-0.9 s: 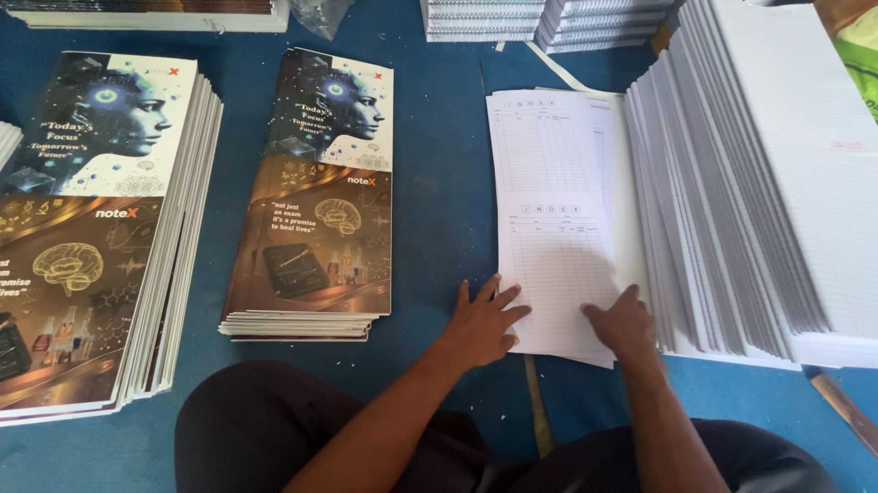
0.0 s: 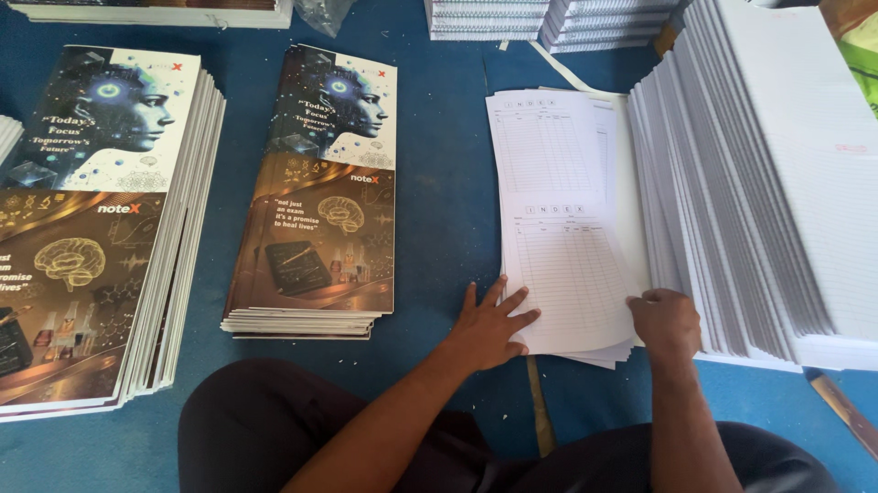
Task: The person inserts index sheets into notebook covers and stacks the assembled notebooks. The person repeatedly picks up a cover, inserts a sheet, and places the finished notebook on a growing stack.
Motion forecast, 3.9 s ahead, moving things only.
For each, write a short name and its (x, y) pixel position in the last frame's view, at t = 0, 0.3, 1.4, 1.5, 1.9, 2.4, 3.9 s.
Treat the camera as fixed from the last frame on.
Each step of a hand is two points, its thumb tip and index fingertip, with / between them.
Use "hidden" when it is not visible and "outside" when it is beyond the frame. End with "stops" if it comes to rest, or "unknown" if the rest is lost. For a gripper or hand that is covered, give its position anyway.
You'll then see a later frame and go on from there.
folded white index sheet: (557, 226) (554, 223) (522, 232) (520, 225) (479, 198) (470, 219) (484, 228)
right hand: (631, 301)/(646, 296) (610, 293)/(617, 296) (545, 277)/(551, 283) (566, 268)/(574, 274) (576, 271)/(592, 278) (584, 283)/(593, 293) (677, 249)/(709, 220)

